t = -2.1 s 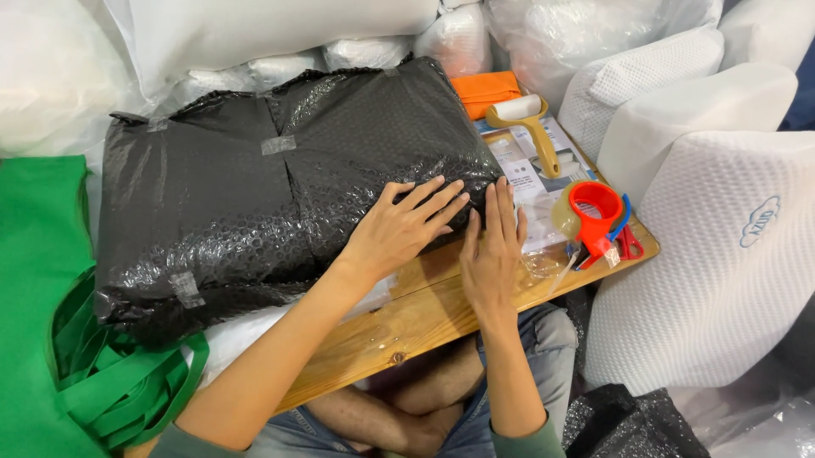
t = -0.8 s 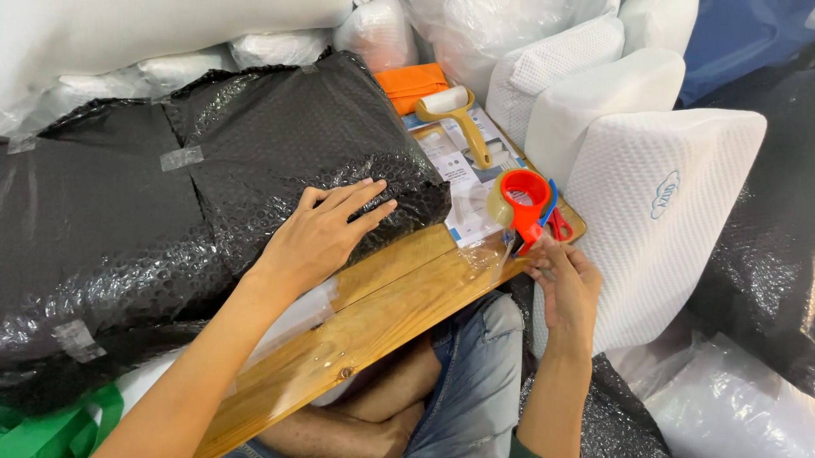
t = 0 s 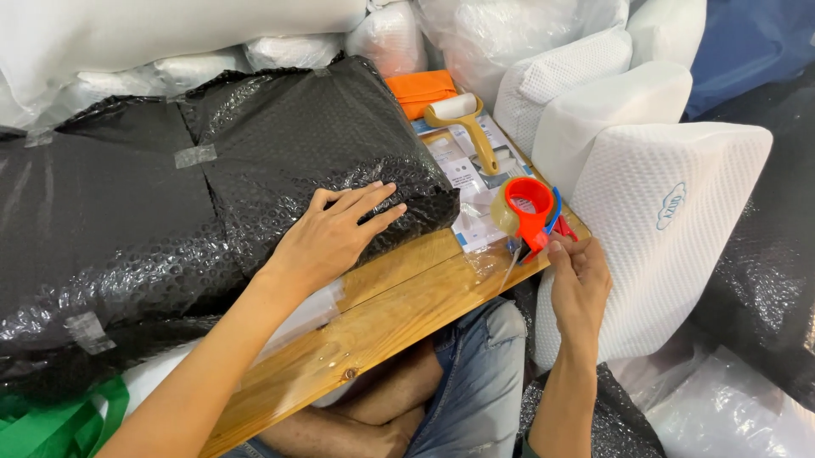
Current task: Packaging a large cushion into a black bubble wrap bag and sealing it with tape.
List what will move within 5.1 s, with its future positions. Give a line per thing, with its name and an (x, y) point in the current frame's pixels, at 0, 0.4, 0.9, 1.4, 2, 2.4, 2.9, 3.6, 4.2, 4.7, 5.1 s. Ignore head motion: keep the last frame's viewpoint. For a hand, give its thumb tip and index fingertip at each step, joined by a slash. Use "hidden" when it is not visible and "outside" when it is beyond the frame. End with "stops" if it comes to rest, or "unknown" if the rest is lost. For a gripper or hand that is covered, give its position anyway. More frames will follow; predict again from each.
piece of clear tape: (556, 238) (546, 233) (412, 225) (401, 207) (402, 209) (401, 207) (399, 207) (396, 207) (402, 211) stops
left hand: (377, 227)/(399, 209) (372, 225)/(401, 209) (369, 218)/(396, 208) (370, 218)/(381, 170) (370, 218)/(377, 167) (373, 218)/(375, 167) (371, 219)/(376, 165) (368, 221)/(367, 161) (372, 223)/(392, 197) (460, 293)/(461, 264) (503, 291)/(494, 284)
right hand: (556, 245)/(556, 249) (557, 231)/(555, 233) (406, 237)/(412, 228) (398, 216)/(399, 211) (404, 218)/(399, 211) (401, 207)/(403, 205) (400, 220)/(398, 201) (387, 190)/(398, 178) (511, 150)/(529, 143) (564, 236)/(530, 207) (561, 240)/(529, 210)

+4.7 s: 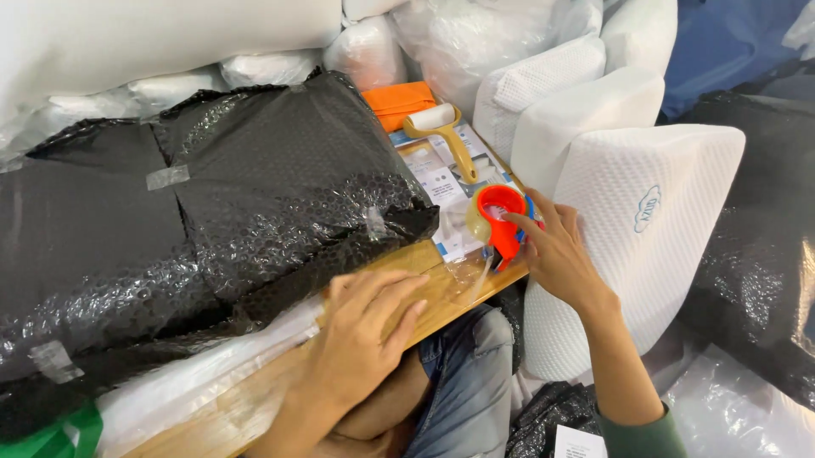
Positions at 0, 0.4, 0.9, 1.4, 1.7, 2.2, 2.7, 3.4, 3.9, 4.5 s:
red-handled scissors: hidden hidden hidden (541, 231) (541, 241) (506, 356) (470, 350) (470, 341) stops
orange tape dispenser with tape roll: (498, 220) (505, 220) (491, 230) stops
left hand: (426, 308)/(426, 279) (478, 302)/(469, 295) (459, 312)/(458, 313) (466, 319)/(459, 313) (458, 317)/(456, 311) (447, 304)/(447, 305) (447, 297)/(447, 285) (446, 299)/(440, 285) stops
right hand: (538, 244)/(502, 216) (535, 247)/(502, 219) (527, 257)/(498, 235) (542, 240)/(553, 250) (540, 257)/(559, 275) (497, 372)/(503, 371) (469, 373)/(473, 376) (473, 361)/(470, 360) (465, 362)/(473, 362) (477, 364)/(469, 362)

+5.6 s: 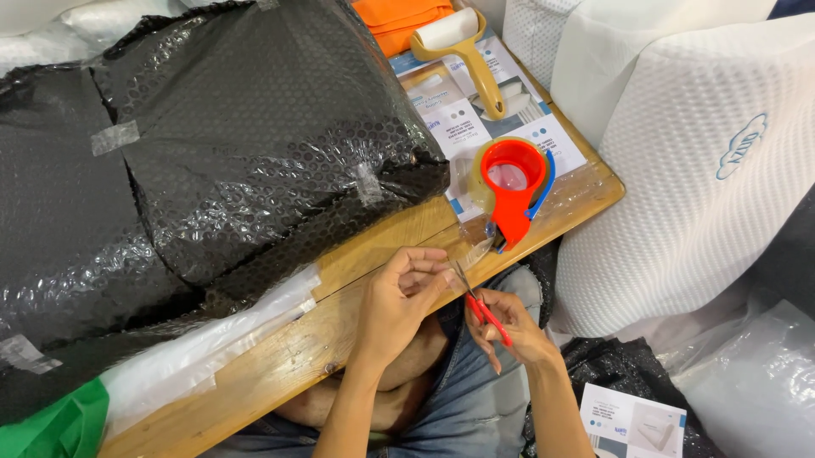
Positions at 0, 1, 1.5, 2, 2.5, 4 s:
red-handled scissors: (476, 303) (473, 301) (478, 302) (554, 293) (568, 182) (472, 245)
piece of clear tape: (455, 271) (449, 273) (446, 276) (389, 303) (323, 343) (148, 360)
left hand: (447, 275)/(439, 257) (451, 278)/(441, 258) (445, 281)/(436, 260) (393, 304)/(386, 289) (327, 342)/(321, 337) (167, 329)/(130, 319)
right hand: (480, 333)/(473, 328) (468, 324)/(478, 327) (479, 346)/(475, 327) (535, 301)/(537, 303) (564, 192)/(572, 190) (162, 363)/(168, 355)

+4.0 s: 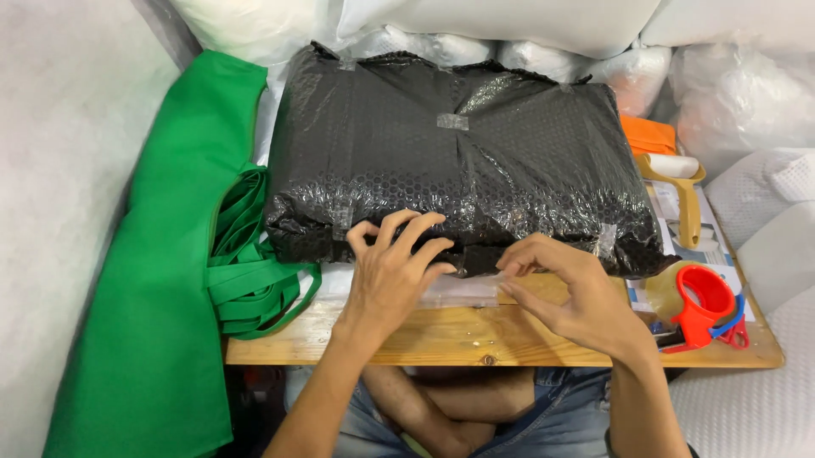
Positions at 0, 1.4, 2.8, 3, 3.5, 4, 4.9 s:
piece of clear tape: (490, 279) (465, 254) (455, 232) (454, 232) (457, 243) (446, 234) (452, 225)
left hand: (452, 266)/(446, 246) (449, 227)/(447, 228) (440, 226)/(439, 227) (440, 225)/(439, 226) (438, 226)/(436, 223) stops
right hand: (503, 286)/(506, 283) (470, 256)/(474, 250) (461, 235)/(461, 223) (460, 236)/(460, 222) (460, 245)/(463, 237) (455, 238)/(453, 226) (458, 234)/(456, 212)

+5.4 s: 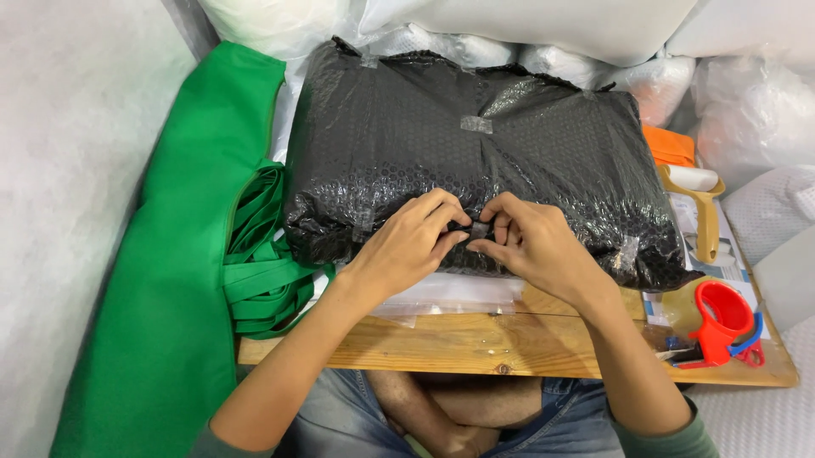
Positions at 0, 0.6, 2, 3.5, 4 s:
cushion wrapped in black bubble wrap: (476, 170) (476, 170) (476, 170) (489, 181) outside
piece of clear tape: (479, 232) (477, 225) (483, 229) (478, 250) hidden
left hand: (462, 233)/(462, 227) (464, 234)/(477, 215) (466, 238)/(477, 210) (352, 114)/(341, 119) (249, 78)/(251, 80)
right hand: (481, 246)/(485, 221) (485, 230)/(488, 226) (481, 247)/(500, 225) (658, 163)/(652, 173) outside

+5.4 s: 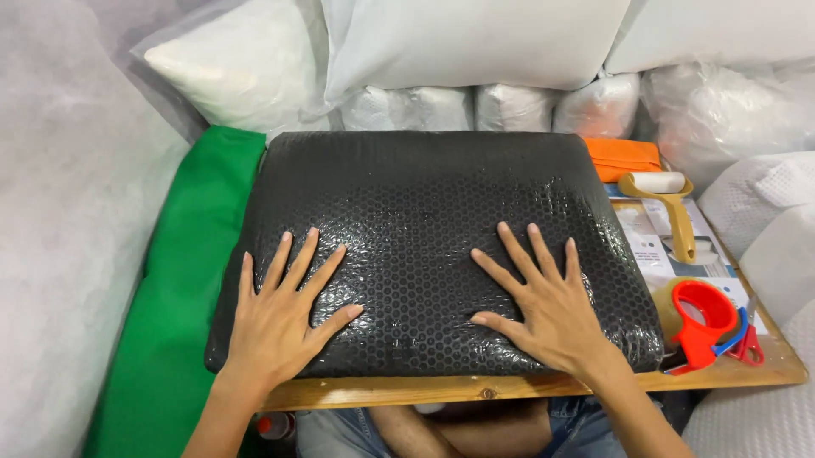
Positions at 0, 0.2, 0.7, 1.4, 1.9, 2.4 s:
left hand: (358, 313)/(344, 249) (327, 311)/(307, 253) (411, 190)/(397, 148) (315, 129)/(301, 136) (374, 225)/(366, 189) (293, 295)/(271, 244)
right hand: (475, 320)/(474, 251) (514, 310)/(518, 246) (474, 195)/(478, 156) (522, 138)/(542, 132) (494, 239)/(502, 197) (566, 297)/(590, 248)

